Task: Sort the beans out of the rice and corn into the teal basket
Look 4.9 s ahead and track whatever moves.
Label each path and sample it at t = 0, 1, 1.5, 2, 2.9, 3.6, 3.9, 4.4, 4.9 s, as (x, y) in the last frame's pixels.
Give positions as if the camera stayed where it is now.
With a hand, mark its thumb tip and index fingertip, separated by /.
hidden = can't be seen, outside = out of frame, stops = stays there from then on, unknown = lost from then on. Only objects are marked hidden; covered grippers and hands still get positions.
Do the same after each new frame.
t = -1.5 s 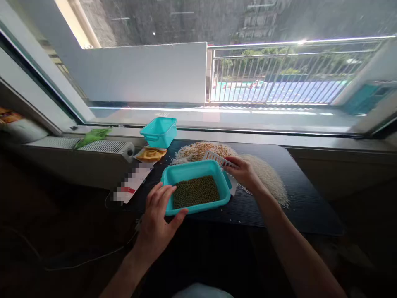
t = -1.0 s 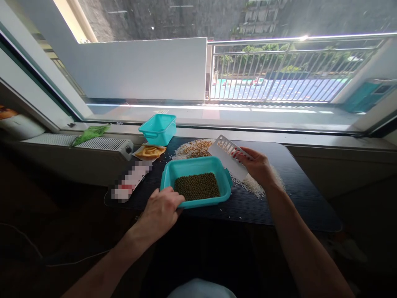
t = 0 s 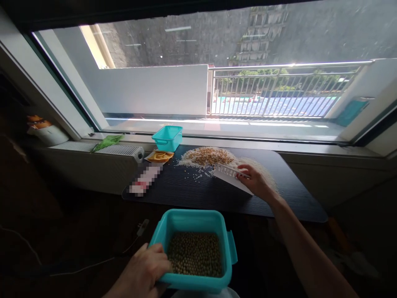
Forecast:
teal basket with green beans: (194, 250) (195, 241) (187, 237) (181, 233) (180, 231) (181, 230) (182, 233) (197, 236) (196, 235)
white slotted scraper: (232, 178) (229, 167) (223, 169) (210, 164) (212, 176) (201, 193) (209, 201) (236, 168) (236, 168)
left hand: (163, 279)/(163, 290) (167, 264)/(174, 267) (159, 259)/(166, 265) (154, 252)/(161, 260) (155, 251)/(160, 258) (159, 251)/(164, 259) (156, 253)/(165, 258) (171, 253)/(178, 262) (171, 252)/(177, 262)
right hand: (236, 174)/(235, 168) (229, 164)/(232, 168) (223, 166)/(225, 168) (211, 163)/(213, 166) (215, 173)/(215, 173) (205, 194)/(199, 196) (214, 202)/(207, 204) (238, 169)/(238, 170) (237, 168)/(237, 172)

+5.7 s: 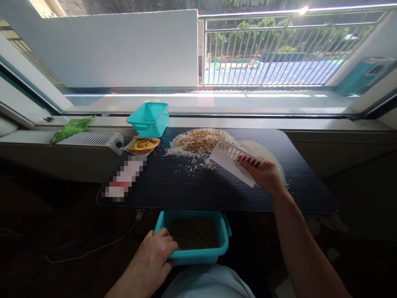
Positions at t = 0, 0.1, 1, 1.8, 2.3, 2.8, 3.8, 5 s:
teal basket with green beans: (192, 237) (192, 237) (192, 235) (192, 233) (188, 232) (184, 231) (165, 231) (190, 235)
white slotted scraper: (235, 162) (234, 159) (233, 166) (234, 168) (225, 165) (222, 179) (161, 189) (235, 153)
left hand: (163, 259)/(172, 267) (164, 257)/(172, 266) (166, 255)/(172, 262) (167, 254)/(174, 262) (164, 253)/(170, 260) (161, 251)/(166, 259) (146, 252)/(150, 258) (169, 252)/(175, 260)
right hand: (238, 160)/(237, 162) (237, 157)/(237, 161) (237, 166)/(236, 164) (240, 168)/(239, 166) (228, 164)/(228, 163) (227, 177)/(226, 175) (172, 197)/(159, 189) (242, 164)/(236, 154)

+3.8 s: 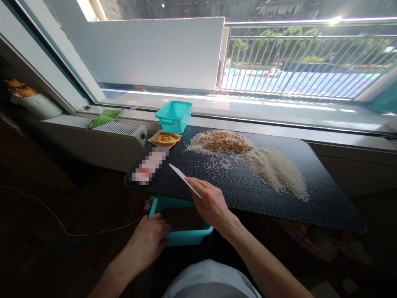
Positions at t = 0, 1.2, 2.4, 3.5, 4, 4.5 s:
teal basket with green beans: (181, 221) (204, 229) (209, 231) (212, 233) (216, 233) (219, 233)
white slotted scraper: (185, 180) (256, 157) (259, 153) (245, 126) (229, 128) (229, 134)
left hand: (163, 236)/(166, 243) (184, 240)/(189, 250) (186, 243)/(194, 251) (191, 249)/(194, 256) unknown
right hand: (194, 188)/(183, 179) (262, 169)/(256, 158) (264, 152)/(257, 153) (249, 124)/(247, 126) (234, 123)/(234, 124) (232, 132)/(232, 131)

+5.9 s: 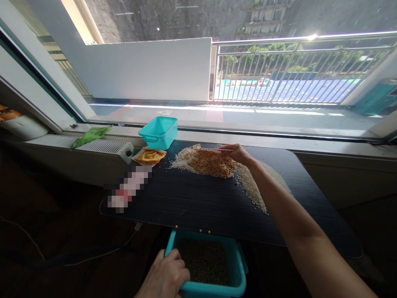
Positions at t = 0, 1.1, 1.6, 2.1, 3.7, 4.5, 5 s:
teal basket with green beans: (205, 262) (177, 251) (188, 257) (216, 269) (216, 265) (211, 265) (210, 266)
white slotted scraper: (215, 153) (214, 156) (214, 155) (214, 156) hidden (200, 156) (200, 160)
left hand: (173, 289)/(182, 293) (145, 275)/(155, 279) (156, 281)/(163, 288) (184, 292)/outside (196, 293)/(184, 296) (176, 294)/(182, 297) (172, 297)/outside

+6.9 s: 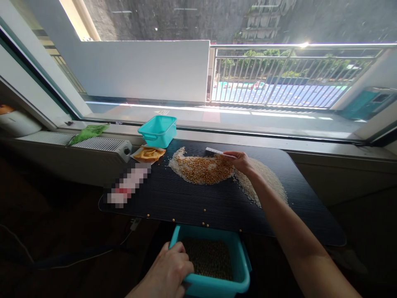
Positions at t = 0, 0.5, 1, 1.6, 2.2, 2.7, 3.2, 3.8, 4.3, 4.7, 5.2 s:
teal basket with green beans: (209, 261) (209, 261) (210, 262) (210, 263) (210, 256) (207, 258) (203, 255) (235, 267) (231, 276) (226, 270) (214, 267)
white slotted scraper: (220, 155) (216, 158) (214, 160) (211, 166) (193, 147) (185, 159) (185, 153) (273, 237) (305, 246) (285, 215) (267, 224)
left hand: (175, 286)/(184, 287) (180, 283)/(186, 287) (178, 285)/(186, 289) (182, 285)/(187, 290) (188, 278)/(181, 286) (179, 285)/(179, 289) (178, 276)/(179, 283) (211, 285)/(207, 290) (211, 291)/(210, 297) (206, 283)/(207, 292) (196, 280)/(197, 290)
right hand: (222, 155)/(221, 153) (221, 159)/(218, 157) (220, 163)/(216, 160) (218, 168)/(214, 164) (193, 144)/(193, 142) (192, 161)/(187, 157) (195, 153)/(187, 151) (288, 241)/(290, 239) (325, 262)/(319, 252) (298, 222)/(298, 219) (287, 235)/(283, 225)

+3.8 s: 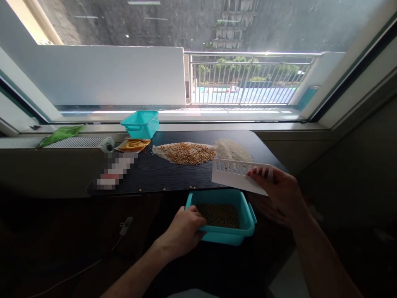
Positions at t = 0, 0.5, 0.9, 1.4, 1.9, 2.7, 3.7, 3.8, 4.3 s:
teal basket with green beans: (220, 215) (218, 221) (213, 219) (204, 220) (190, 218) (178, 219) (148, 220) (154, 221) (185, 220)
white slotted scraper: (241, 176) (261, 176) (250, 165) (238, 174) (219, 175) (198, 178) (167, 175) (188, 165) (215, 159)
left hand: (203, 233)/(200, 236) (203, 236)/(203, 241) (198, 233)/(199, 239) (190, 234)/(192, 240) (179, 233)/(181, 236) (166, 233)/(168, 239) (135, 237)/(137, 242) (141, 238)/(143, 244) (171, 232)/(172, 238)
right hand: (249, 173)/(252, 175) (270, 178)/(270, 179) (257, 165)/(259, 167) (251, 174)/(250, 174) (232, 175)/(232, 172) (209, 176)/(211, 174) (177, 170)/(182, 169) (198, 162)/(201, 161) (224, 157)/(226, 156)

